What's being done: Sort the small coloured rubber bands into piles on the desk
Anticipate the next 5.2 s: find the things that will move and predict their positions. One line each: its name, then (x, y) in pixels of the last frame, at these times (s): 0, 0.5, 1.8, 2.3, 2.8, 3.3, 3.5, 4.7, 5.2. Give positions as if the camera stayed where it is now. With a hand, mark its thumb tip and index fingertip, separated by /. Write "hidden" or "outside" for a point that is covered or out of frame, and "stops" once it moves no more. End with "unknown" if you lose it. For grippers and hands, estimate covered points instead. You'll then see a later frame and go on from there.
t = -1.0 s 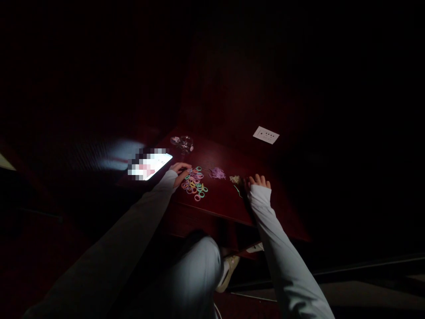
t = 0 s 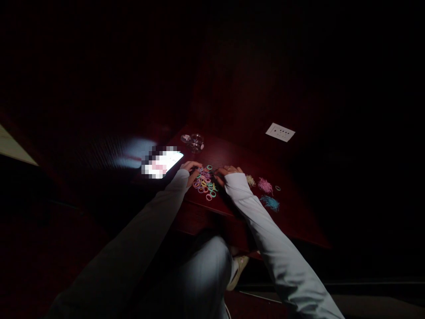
left hand: (198, 170)/(201, 169) (199, 171)/(201, 169) (200, 171)/(203, 170) (199, 171)/(202, 170) (196, 171)/(204, 168) (204, 164)/(209, 164) (205, 162)/(208, 162) (205, 162)/(209, 163) (208, 157)/(210, 167)
right hand: (215, 176)/(215, 175) (206, 174)/(206, 174) (237, 168)/(236, 170) (211, 179)/(211, 176) (220, 172)/(216, 177) (215, 169)/(214, 168) (210, 171)/(211, 171) (206, 170)/(205, 172) (217, 162)/(215, 166)

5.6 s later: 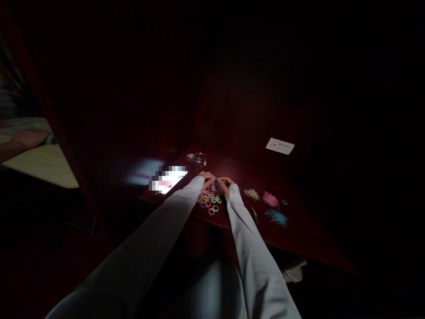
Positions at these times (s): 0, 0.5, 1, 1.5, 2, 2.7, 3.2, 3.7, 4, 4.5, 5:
small purple rubber band: (217, 180) (232, 184) hidden hidden hidden hidden hidden hidden hidden hidden hidden
small purple rubber band: hidden hidden hidden hidden hidden hidden hidden hidden (212, 184) (221, 181) (235, 182)
right hand: (218, 177)/(217, 182) (234, 178)/(234, 184) (217, 184)/(218, 187) (214, 190)/(215, 190) (224, 179)/(224, 185) (227, 183)/(225, 189) (212, 185)/(211, 186) (212, 184)/(210, 185) (212, 183)/(211, 185) (222, 179)/(220, 183) (238, 180)/(236, 182)

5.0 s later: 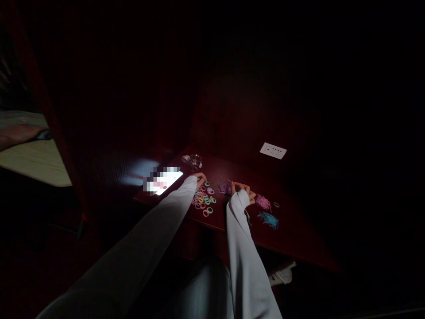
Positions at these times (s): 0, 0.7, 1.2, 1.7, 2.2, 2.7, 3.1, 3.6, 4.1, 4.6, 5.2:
small purple rubber band: hidden hidden hidden hidden hidden hidden hidden (211, 187) (228, 185) (226, 184) hidden
right hand: (232, 182)/(230, 184) (228, 183)/(228, 185) (228, 182)/(226, 186) (214, 184)/(214, 183) (215, 183)/(214, 185) (231, 183)/(230, 187) (220, 182)/(219, 183) (211, 185)/(211, 187) (230, 185)/(230, 186) (226, 181)/(221, 191) (230, 183)/(225, 190)

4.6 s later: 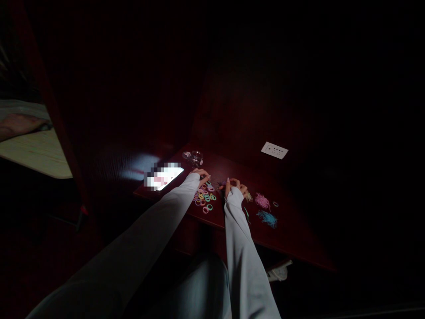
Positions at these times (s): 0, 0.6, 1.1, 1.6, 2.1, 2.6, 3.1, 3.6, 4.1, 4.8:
right hand: (227, 180)/(221, 189) (231, 181)/(225, 188) (234, 183)/(230, 188) (227, 181)/(221, 188) (229, 185)/(224, 191) (231, 183)/(224, 189) (226, 183)/(222, 188) (226, 184)/(221, 188) (225, 182)/(221, 186) (205, 188)/(204, 187)

